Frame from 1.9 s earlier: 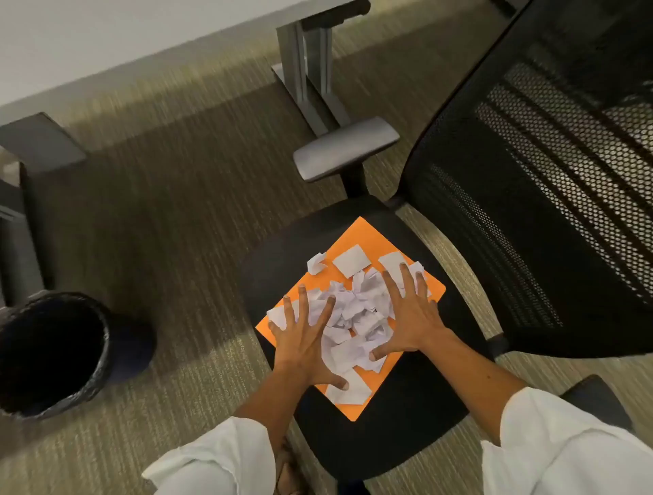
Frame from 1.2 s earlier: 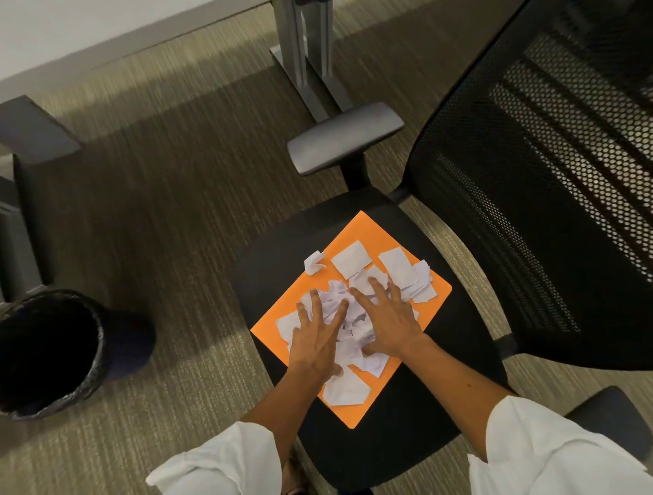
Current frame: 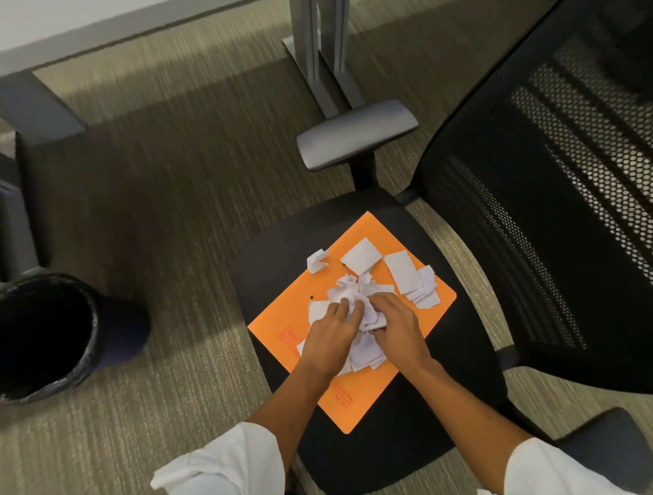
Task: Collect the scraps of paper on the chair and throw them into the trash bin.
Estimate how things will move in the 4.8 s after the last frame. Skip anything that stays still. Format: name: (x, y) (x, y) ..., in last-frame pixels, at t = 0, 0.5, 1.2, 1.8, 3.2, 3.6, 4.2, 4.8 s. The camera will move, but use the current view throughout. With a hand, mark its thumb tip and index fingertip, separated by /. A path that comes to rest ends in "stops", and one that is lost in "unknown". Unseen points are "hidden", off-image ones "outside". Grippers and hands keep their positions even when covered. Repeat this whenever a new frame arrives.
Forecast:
large bunch of white paper scraps: (355, 304) (364, 304) (212, 283) (13, 323) (90, 327) stops
left hand: (333, 371)/(349, 324) (348, 390)/(366, 321) (146, 366)/(157, 303) outside (14, 397)/outside (131, 354)/(102, 276) (334, 386)/(346, 295) (327, 362)/(399, 342)
right hand: (366, 323)/(366, 299) (375, 326)/(378, 300) (164, 314)/(161, 295) outside (14, 343)/(68, 291) (166, 294)/(197, 259) (385, 345)/(423, 298) (417, 338)/(443, 292)

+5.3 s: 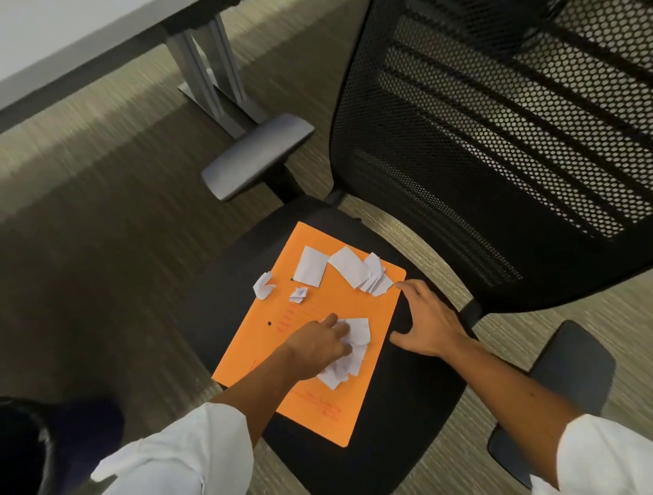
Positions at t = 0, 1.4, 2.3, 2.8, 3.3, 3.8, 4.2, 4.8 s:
small bunch of white paper scraps: (345, 353) (304, 337) (297, 347) (284, 333) (119, 384) outside outside (6, 478)
small stack of white paper scraps: (362, 272) (332, 267) (340, 300) (335, 288) (154, 342) outside outside outside
left hand: (325, 360)/(348, 344) (264, 340)/(276, 343) (252, 356)/(264, 354) (231, 361)/(244, 357) (17, 464)/(16, 460) outside outside outside
right hand: (387, 334)/(398, 282) (281, 288)/(309, 253) (337, 296)/(335, 300) (329, 299)/(322, 291) (142, 365)/(132, 356) outside outside outside

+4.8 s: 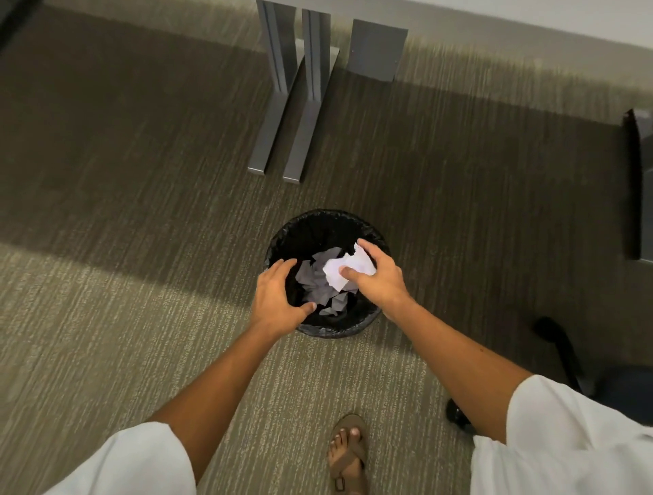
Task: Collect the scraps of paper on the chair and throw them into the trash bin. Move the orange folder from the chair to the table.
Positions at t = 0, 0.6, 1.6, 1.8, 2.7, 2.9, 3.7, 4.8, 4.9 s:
small stack of white paper scraps: (348, 267) (361, 280) hidden hidden hidden hidden hidden hidden hidden
left hand: (315, 303)/(291, 257) (366, 349)/(347, 284) outside outside outside outside outside outside outside
right hand: (342, 268)/(357, 240) (439, 300)/(468, 282) outside outside outside outside outside outside outside

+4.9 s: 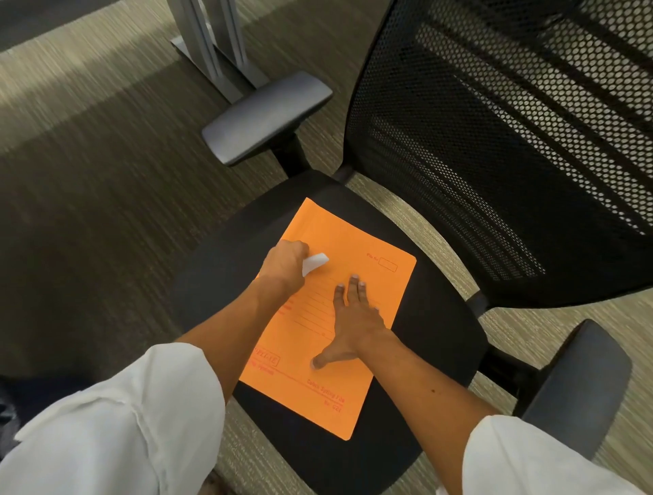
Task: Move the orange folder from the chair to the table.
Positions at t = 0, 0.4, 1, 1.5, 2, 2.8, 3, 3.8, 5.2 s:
small crumpled paper scrap: hidden (292, 293) (148, 312) outside outside hidden hidden hidden hidden
flat rectangular paper scrap: (314, 262) (306, 271) (188, 279) outside outside hidden hidden hidden hidden
orange folder: (326, 316) (326, 316) (326, 316) (326, 316) (326, 316) (326, 316) (326, 316) (326, 316) (316, 268)
left hand: (301, 274)/(301, 252) (302, 287)/(303, 276) (167, 306)/(148, 302) outside outside outside outside (236, 326)/(222, 306) (238, 291)/(236, 287)
right hand: (315, 365)/(340, 281) (317, 265)/(337, 253) (205, 268)/(206, 263) outside outside outside outside/(14, 375) (349, 276)/(352, 290) (395, 290)/(386, 285)

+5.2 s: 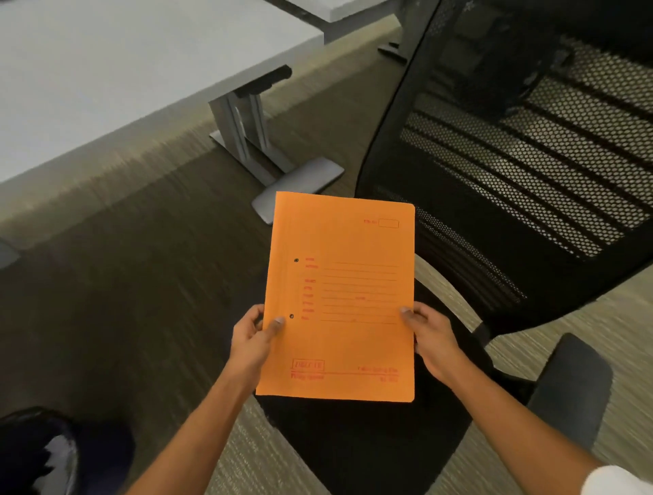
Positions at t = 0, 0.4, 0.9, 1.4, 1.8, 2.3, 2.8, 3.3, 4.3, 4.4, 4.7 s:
orange folder: (340, 297) (271, 221) outside outside outside outside outside outside outside outside outside
left hand: (283, 315)/(280, 313) (176, 256)/(177, 253) unknown
right hand: (403, 310)/(396, 307) (343, 218)/(340, 209) outside unknown

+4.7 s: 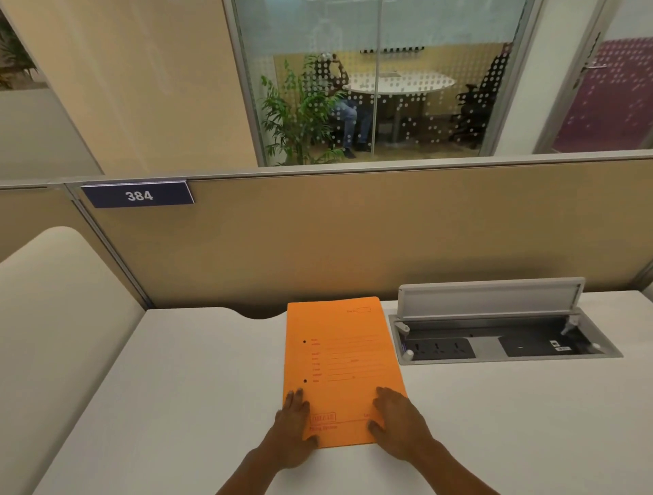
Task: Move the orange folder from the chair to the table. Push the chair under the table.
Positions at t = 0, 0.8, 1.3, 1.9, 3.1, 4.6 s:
left hand: (316, 434)/(305, 394) (312, 445)/(302, 425) (334, 417)/(320, 390) outside/(374, 484) unknown
right hand: (368, 416)/(373, 397) (374, 433)/(373, 399) (396, 427)/(396, 381) outside unknown

